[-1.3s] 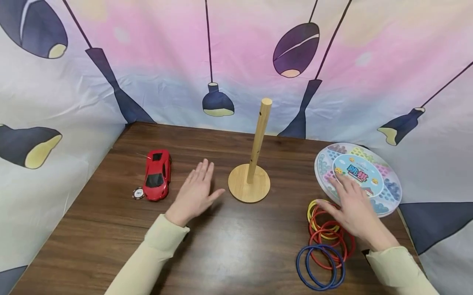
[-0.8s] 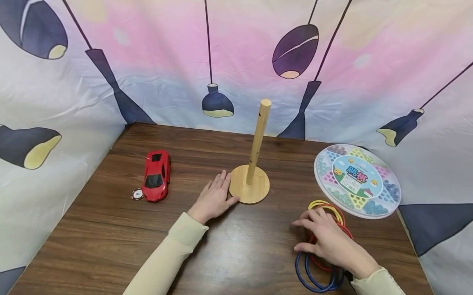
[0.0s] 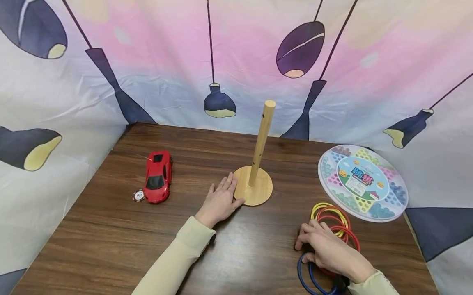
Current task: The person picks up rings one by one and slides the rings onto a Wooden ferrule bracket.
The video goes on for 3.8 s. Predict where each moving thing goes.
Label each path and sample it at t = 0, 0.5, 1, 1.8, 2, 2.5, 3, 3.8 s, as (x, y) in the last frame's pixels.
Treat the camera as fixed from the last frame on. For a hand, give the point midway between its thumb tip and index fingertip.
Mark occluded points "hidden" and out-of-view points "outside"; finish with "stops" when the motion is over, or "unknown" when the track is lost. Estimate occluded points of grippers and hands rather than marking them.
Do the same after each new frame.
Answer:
blue ring: (318, 273) (312, 271) (302, 265) (284, 223) (284, 209) (290, 181) (290, 156) (276, 120)
right hand: (293, 259) (293, 257) (291, 248) (293, 212) (296, 202) (305, 180) (307, 158) (293, 127)

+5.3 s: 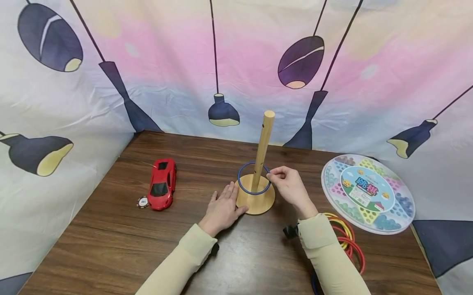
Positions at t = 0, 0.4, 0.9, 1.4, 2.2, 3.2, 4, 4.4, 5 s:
blue ring: (255, 178) (255, 187) (256, 192) stops
right hand: (263, 175) (264, 184) (263, 188) (262, 189) (266, 187) (299, 239) (313, 269) (310, 268) (312, 263)

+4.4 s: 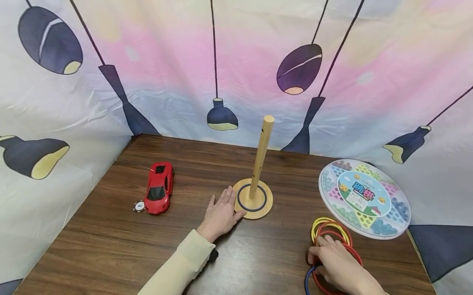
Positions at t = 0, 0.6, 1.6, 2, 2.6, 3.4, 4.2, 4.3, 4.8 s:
blue ring: (326, 284) (324, 281) (316, 273) (307, 258) (301, 221) (299, 195) (288, 166) (288, 162) (274, 145)
right hand: (308, 273) (311, 268) (312, 257) (310, 245) (311, 217) (312, 198) (302, 173) (300, 170) (288, 156)

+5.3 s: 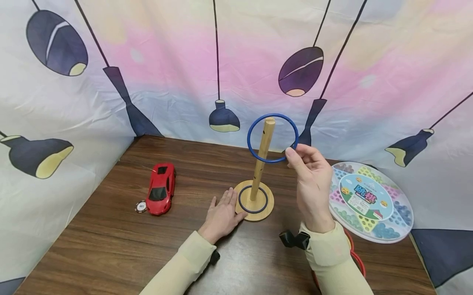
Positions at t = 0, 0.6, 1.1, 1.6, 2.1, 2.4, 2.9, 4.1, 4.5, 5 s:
blue ring: (273, 138) (268, 144) (257, 172) (253, 190) (254, 195) stops
right hand: (285, 149) (279, 152) (266, 172) (260, 188) (260, 193) (260, 195) (261, 196) (261, 198) (264, 195) (279, 194)

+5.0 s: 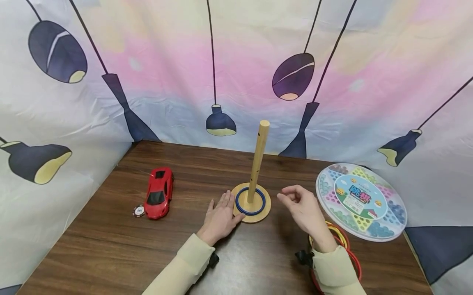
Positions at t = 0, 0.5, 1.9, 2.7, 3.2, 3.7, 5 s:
red ring: (331, 272) (331, 272) (331, 275) (328, 272) (321, 265) (310, 251) (293, 205)
right hand: (275, 195) (313, 221) (324, 259) (329, 259) (323, 251) (316, 240) (306, 204)

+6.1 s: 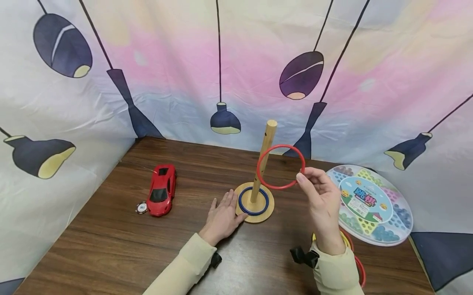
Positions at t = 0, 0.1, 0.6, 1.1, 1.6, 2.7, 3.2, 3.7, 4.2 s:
red ring: (281, 167) (281, 164) (282, 152) (280, 143) (278, 139) (262, 166) (258, 193) (256, 196) (256, 198)
right hand: (295, 174) (294, 171) (294, 163) (292, 156) (290, 152) (271, 172) (266, 192) (264, 196) (264, 198)

